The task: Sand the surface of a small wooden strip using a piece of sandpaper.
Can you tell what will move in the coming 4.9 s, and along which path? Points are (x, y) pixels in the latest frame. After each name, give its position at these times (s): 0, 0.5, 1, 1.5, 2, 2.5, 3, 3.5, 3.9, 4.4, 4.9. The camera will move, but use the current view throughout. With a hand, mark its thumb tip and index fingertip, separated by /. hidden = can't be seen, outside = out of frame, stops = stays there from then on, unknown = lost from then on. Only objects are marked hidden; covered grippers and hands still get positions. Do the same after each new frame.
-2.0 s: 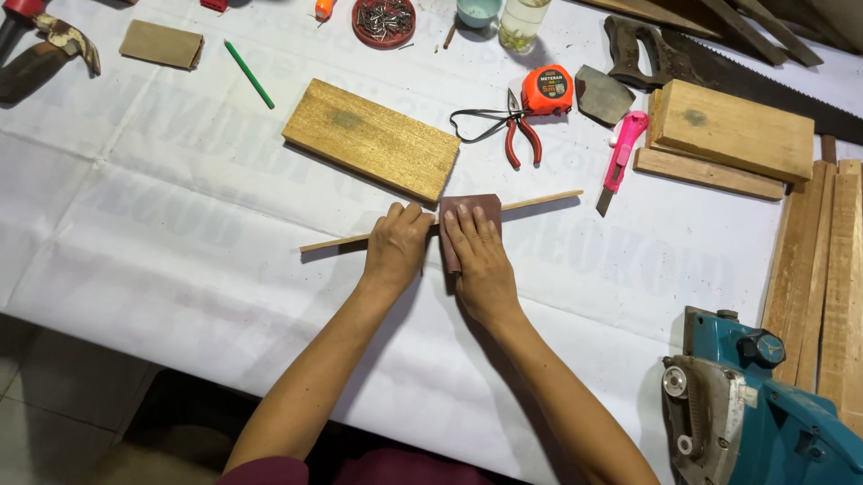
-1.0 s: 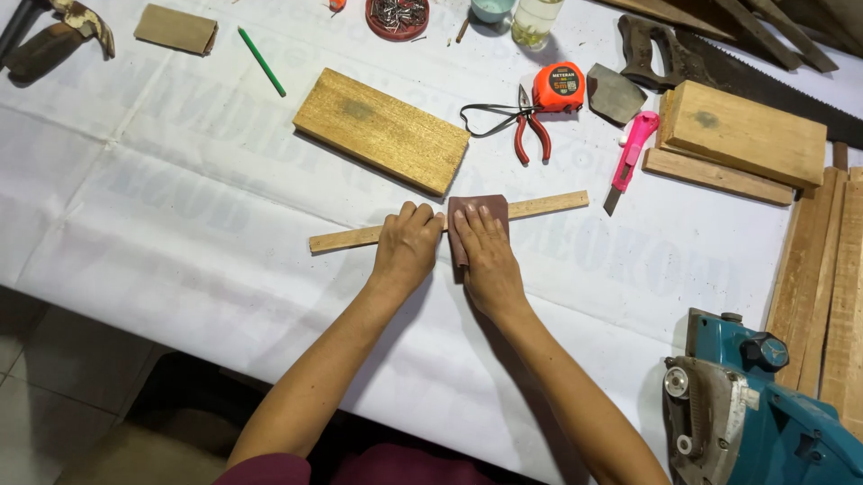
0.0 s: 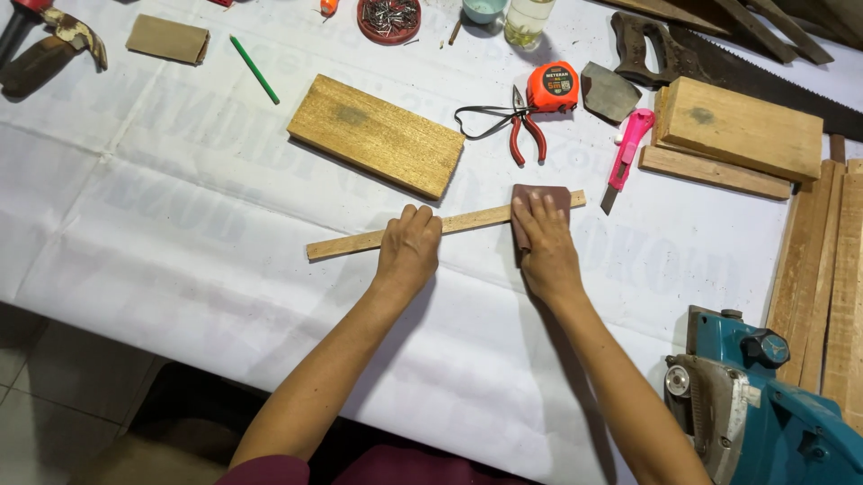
long thin brown wooden strip: (446, 225) (446, 228) (447, 226) (447, 226) (448, 229) (446, 228) (448, 229) (446, 230) (446, 230) (388, 227) (358, 231)
maroon sandpaper wrapped around a block: (541, 220) (480, 238) (564, 218) (539, 222) (492, 233) (568, 223) (517, 229) (511, 232) (551, 231) (450, 229) (353, 230)
left hand: (423, 229)/(429, 236) (422, 232)/(430, 237) (422, 230)/(428, 238) (421, 232)/(429, 239) (427, 226)/(434, 232) (432, 224)/(435, 232) (432, 225)/(434, 234) (429, 225)/(432, 235) (430, 225)/(432, 234) (367, 226)/(370, 236) (332, 235)/(311, 210)
right hand: (533, 239)/(517, 198) (475, 256)/(457, 219) (558, 239)/(542, 197) (534, 246)/(517, 203) (486, 253)/(471, 211) (558, 245)/(545, 201) (507, 245)/(493, 207) (504, 252)/(490, 208) (545, 255)/(529, 210) (433, 246)/(426, 210) (365, 256)/(339, 225)

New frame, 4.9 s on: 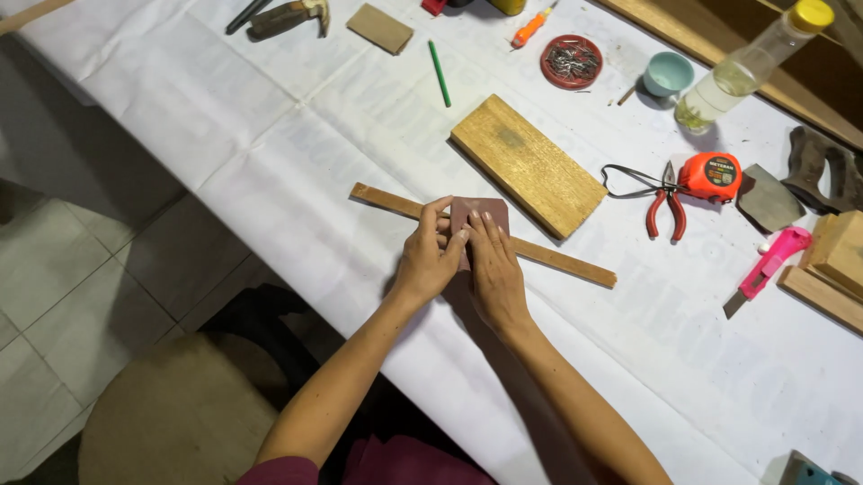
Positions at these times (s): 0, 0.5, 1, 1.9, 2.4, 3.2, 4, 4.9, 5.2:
maroon sandpaper wrapped around a block: (480, 233) (457, 220) (385, 196) (459, 221) (380, 190) (403, 199) (461, 223) (462, 227) (395, 205)
left hand: (462, 231)/(452, 202) (483, 245)/(461, 205) (400, 202)/(396, 187) (459, 239)/(469, 208) (386, 205)/(390, 176) (408, 218)/(414, 184) (458, 244)/(464, 212) (463, 252)/(470, 217) (397, 228)/(403, 194)
right hand: (479, 260)/(470, 224) (492, 250)/(488, 226) (506, 244)/(489, 226) (493, 241)/(492, 227) stops

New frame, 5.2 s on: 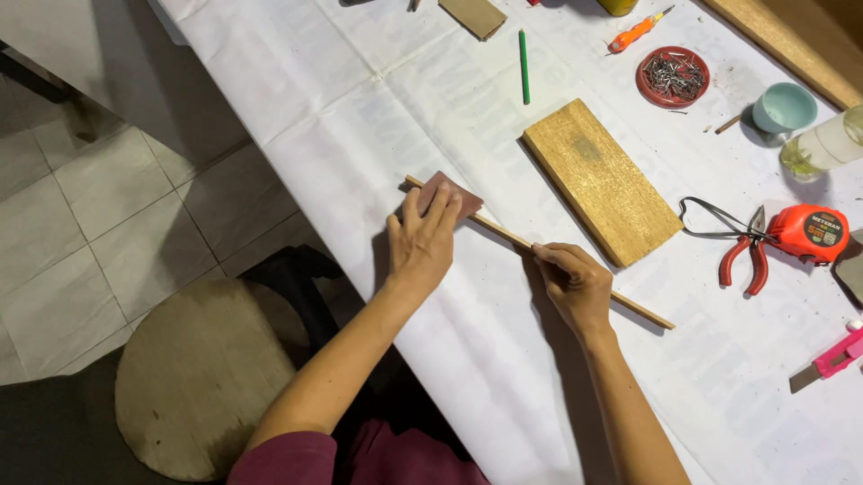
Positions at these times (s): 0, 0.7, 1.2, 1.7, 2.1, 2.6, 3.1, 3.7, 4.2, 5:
maroon sandpaper wrapped around a block: (444, 205) (421, 197) (485, 230) (484, 229) (445, 217) (501, 247) (432, 211) (416, 200) (440, 209) (425, 211)
left hand: (441, 229)/(454, 196) (421, 222)/(434, 187) (472, 254)/(494, 220) (496, 250)/(494, 216) (448, 237)/(451, 206) (495, 268)/(504, 234) (436, 227)/(441, 197) (421, 219)/(424, 188) (446, 230)/(449, 200) (429, 232)/(435, 198)
right hand: (539, 259)/(536, 247) (538, 257)/(538, 249) (542, 260)/(540, 248) (525, 273)/(519, 260) (538, 273)/(523, 258) (527, 278)/(524, 261) (540, 275)/(526, 260) (538, 273)/(526, 258) (534, 268)/(527, 257) (531, 269)/(522, 258)

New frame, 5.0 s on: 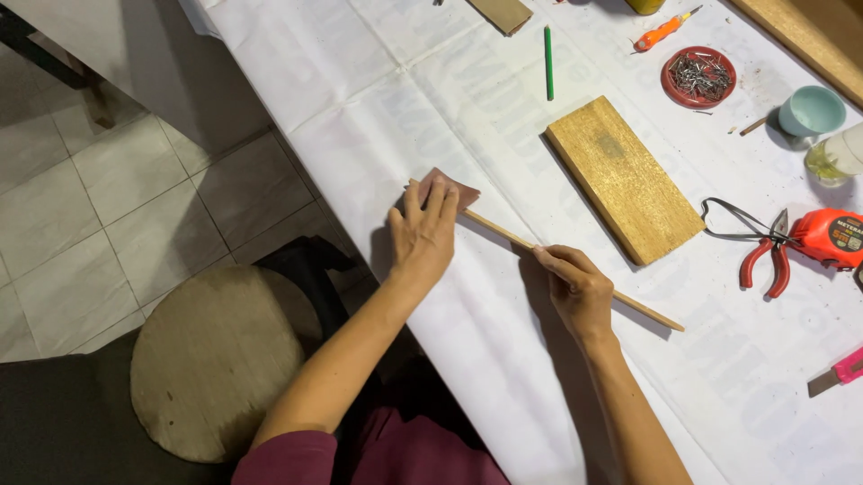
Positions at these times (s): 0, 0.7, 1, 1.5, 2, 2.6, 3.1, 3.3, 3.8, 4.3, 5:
long thin brown wooden strip: (541, 253) (545, 252) (540, 254) (527, 253) (518, 255) (517, 254) (516, 263) stops
maroon sandpaper wrapped around a block: (441, 201) (457, 207) (527, 223) (538, 265) (596, 305) (660, 343) (541, 283) (596, 325) (531, 285) (615, 337) (638, 357)
left hand: (443, 222)/(450, 188) (458, 229)/(466, 196) (519, 230)/(522, 208) (498, 243)/(511, 226) (488, 241)/(503, 230) (487, 242)/(502, 236) (489, 242)/(485, 252) (488, 242)/(480, 254) (487, 252)/(488, 258) stops
right hand: (545, 262)/(536, 251) (546, 263)/(539, 247) (526, 282)/(561, 232) (508, 286)/(522, 241) (573, 324)/(579, 279) (631, 358)/(643, 313) (521, 301)/(526, 256) (572, 342)/(581, 299) (511, 301)/(520, 259) (587, 355)/(601, 309) (607, 371)/(620, 326)

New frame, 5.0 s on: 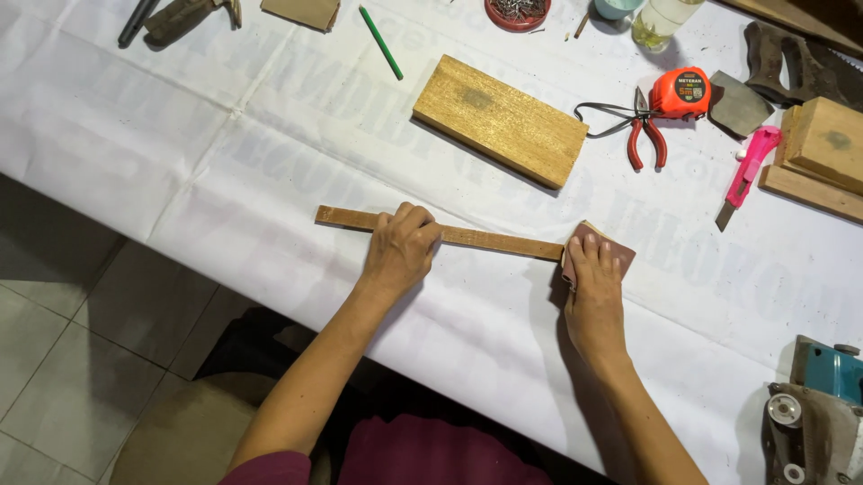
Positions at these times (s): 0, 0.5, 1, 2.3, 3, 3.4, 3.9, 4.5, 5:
long thin brown wooden strip: (458, 236) (458, 238) (464, 239) (465, 240) (469, 247) (469, 223) (383, 159) (88, 23) outside
maroon sandpaper wrapped around a block: (596, 259) (550, 253) (456, 231) (415, 224) (410, 250) (398, 229) (309, 186) (39, 75) outside
left hand: (434, 235)/(433, 240) (432, 237)/(430, 243) (447, 229)/(425, 194) (430, 249)/(412, 228) (413, 281)/(403, 227) (392, 235)/(393, 222) (307, 204)/(308, 182) (59, 86)/(35, 63) outside
right hand: (577, 283)/(570, 240) (544, 278)/(527, 239) (470, 259)/(442, 226) (475, 257)/(446, 234) (466, 255)/(444, 227) (477, 235)/(439, 208) (385, 171)/(347, 161) (117, 44)/(60, 33) outside

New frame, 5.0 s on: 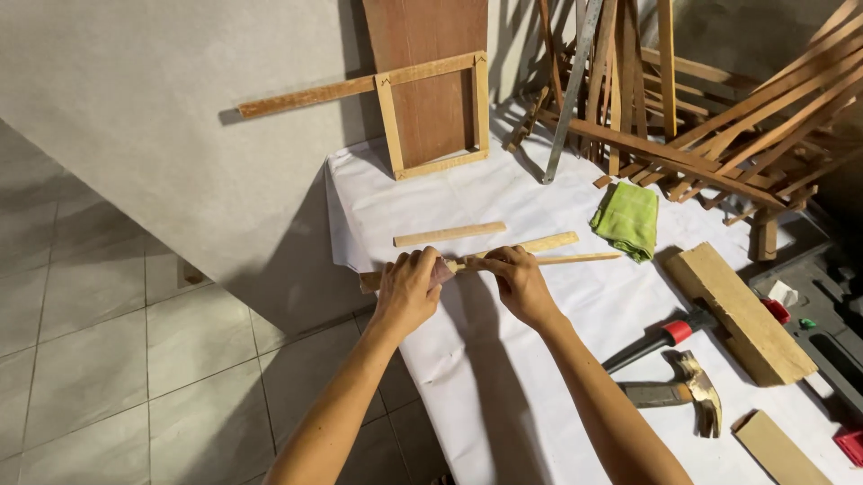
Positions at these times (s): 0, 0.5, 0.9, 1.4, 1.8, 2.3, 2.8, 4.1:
long thin brown wooden strip: (492, 264) (459, 233) (461, 222) (464, 229) (470, 231) (478, 251) stops
maroon sandpaper wrapped around a block: (429, 272) (405, 236) (404, 231) (415, 234) (424, 251) (463, 277) (556, 346) (740, 474)
left hand: (437, 287)/(435, 260) (413, 247)/(405, 216) (414, 237)/(401, 211) (425, 239)/(410, 213) (438, 253)/(421, 228) (475, 274)/(457, 237) (568, 339)/(557, 305) (737, 463)/(751, 433)
right hand: (500, 273)/(468, 257) (475, 240)/(450, 225) (469, 230)/(440, 218) (477, 238)/(461, 219) (479, 248)/(477, 223) (508, 289)/(505, 253) (581, 361)/(594, 328) outside/(794, 482)

